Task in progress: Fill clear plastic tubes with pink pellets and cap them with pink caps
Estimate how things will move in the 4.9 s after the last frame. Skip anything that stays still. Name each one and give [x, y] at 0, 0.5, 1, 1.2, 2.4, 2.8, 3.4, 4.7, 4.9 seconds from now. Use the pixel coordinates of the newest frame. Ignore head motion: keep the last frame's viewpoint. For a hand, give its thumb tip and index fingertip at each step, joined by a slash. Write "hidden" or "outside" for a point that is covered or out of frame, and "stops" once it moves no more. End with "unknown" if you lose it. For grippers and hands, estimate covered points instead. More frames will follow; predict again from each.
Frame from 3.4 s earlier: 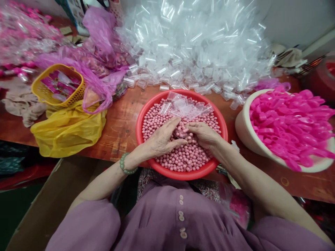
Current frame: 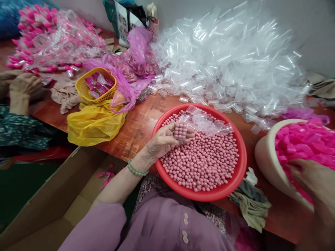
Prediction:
clear plastic tube: [181, 131] [180, 133] [177, 129] [178, 129] [176, 132] [171, 132] [172, 134] [175, 140] [175, 140]
pink plastic cap: hidden hidden [313, 138] [214, 123] hidden [182, 119] [173, 127] [178, 128] [178, 129]
left hand: [181, 145]/[187, 128] [180, 144]/[187, 129] [185, 136]/[186, 127] [188, 133]/[185, 127] [188, 143]/[185, 134] [186, 135]/[181, 132] [189, 140]/[182, 138] [175, 118]/[186, 135] [176, 114]/[192, 132]

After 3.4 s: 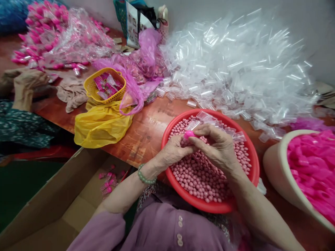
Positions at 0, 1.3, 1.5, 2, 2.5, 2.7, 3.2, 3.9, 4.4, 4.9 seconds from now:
clear plastic tube: [186, 142] [189, 148] [189, 148] [193, 146] [193, 146] [194, 148] [183, 152] [110, 183] hidden hidden
pink plastic cap: [189, 135] [192, 136] [192, 136] [195, 136] [194, 134] [196, 136] [186, 139] [113, 182] hidden hidden
clear plastic tube: hidden hidden hidden hidden hidden hidden hidden hidden [208, 138] [199, 149]
left hand: [207, 149]/[197, 147] [190, 125]/[200, 143] [190, 121]/[206, 140] [193, 126]/[203, 133] [191, 121]/[208, 138] [197, 125]/[203, 141] [183, 128]/[191, 139] [114, 174]/[110, 174] [182, 137]/[185, 129] [195, 145]/[198, 136]
right hand: [190, 136]/[194, 138] [181, 153]/[188, 129] [183, 152]/[189, 130] [188, 150]/[194, 128] [186, 153]/[192, 128] [186, 153]/[192, 129] [190, 152]/[192, 127] [202, 132]/[202, 132] [203, 142]/[201, 134] [207, 155]/[202, 154]

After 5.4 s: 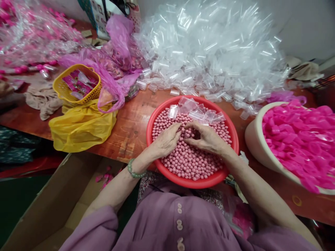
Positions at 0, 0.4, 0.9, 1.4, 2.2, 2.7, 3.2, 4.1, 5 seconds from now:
clear plastic tube: [187, 132] [189, 134] [189, 130] [185, 126] [182, 127] [183, 126] [175, 131] [184, 125] [201, 126]
left hand: [180, 132]/[184, 125] [187, 145]/[191, 126] [196, 139]/[194, 128] [190, 134]/[184, 125] [191, 134]/[189, 129] [189, 134]/[189, 127] [188, 136]/[188, 130] [194, 128]/[189, 124] [206, 136]/[207, 124]
right hand: [187, 138]/[183, 130] [188, 138]/[185, 127] [196, 135]/[190, 126] [195, 134]/[190, 129] [189, 129]/[185, 127] [183, 134]/[182, 122] [176, 149]/[170, 121] [277, 145]/[273, 141] [234, 119]/[237, 113]

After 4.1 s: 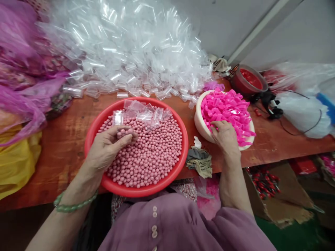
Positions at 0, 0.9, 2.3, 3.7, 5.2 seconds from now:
clear plastic tube: [126, 133] [139, 131] [128, 129] [134, 135] [139, 133]
pink plastic cap: hidden [169, 117] [148, 135] [136, 121] [138, 125]
left hand: [136, 135]/[133, 130] [144, 141]/[147, 127] [142, 132]/[140, 126] [145, 138]/[146, 141] [148, 135]/[146, 137]
right hand: [212, 126]/[210, 123] [172, 116]/[172, 109] [146, 141]/[148, 131] [135, 121]/[142, 119] [140, 127]/[142, 124]

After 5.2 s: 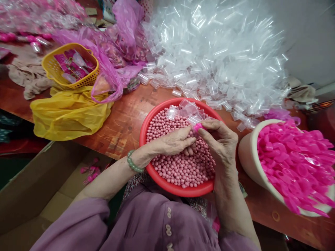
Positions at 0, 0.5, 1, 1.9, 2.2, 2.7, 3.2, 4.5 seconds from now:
clear plastic tube: [192, 135] [194, 137] [194, 139] [195, 140] [195, 141] [188, 141] [185, 143] [196, 138]
pink plastic cap: [197, 128] [200, 131] [201, 133] [200, 128] [199, 129] [193, 131] [188, 132] [205, 139]
left hand: [201, 140]/[197, 141] [203, 144]/[200, 145] [207, 146]/[195, 149] [203, 134]/[198, 140] [203, 135]/[198, 141] [195, 116]/[198, 134] [191, 122]/[189, 130] [205, 148]/[210, 129]
right hand: [198, 130]/[202, 127] [199, 133]/[204, 130] [201, 134]/[206, 130] [183, 141]/[198, 120] [185, 140]/[198, 121] [178, 143]/[191, 122] [176, 145]/[186, 123] [214, 112]/[189, 105]

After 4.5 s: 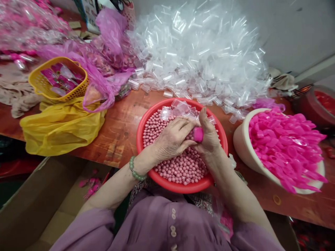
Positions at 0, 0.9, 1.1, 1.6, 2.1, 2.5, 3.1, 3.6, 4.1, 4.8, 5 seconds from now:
clear plastic tube: [191, 135] [202, 131] [195, 138] [188, 141] [181, 128] [181, 126] [85, 186] hidden hidden hidden hidden
pink plastic cap: [198, 135] [217, 131] [206, 135] [193, 134] [185, 119] [182, 117] [90, 176] hidden hidden hidden hidden
clear plastic tube: hidden hidden hidden hidden hidden hidden hidden [186, 129] [176, 133] [183, 133] [182, 133]
left hand: [200, 143]/[202, 124] [196, 141]/[186, 105] [184, 125]/[182, 108] [188, 140]/[193, 134] [188, 128]/[183, 120] [185, 136]/[185, 119] [94, 180]/[93, 177] [94, 158]/[99, 153] [174, 130]/[174, 121] [190, 139]/[190, 133] [189, 139]/[185, 139]
right hand: [203, 108]/[180, 104] [211, 104]/[183, 113] [201, 112]/[183, 122] [183, 111]/[173, 126] [262, 137]/[269, 142] [237, 135]/[234, 134] [188, 129]/[188, 126] [184, 134]/[184, 133] [180, 137]/[176, 138] [185, 143]/[178, 131] [185, 140]/[180, 124]

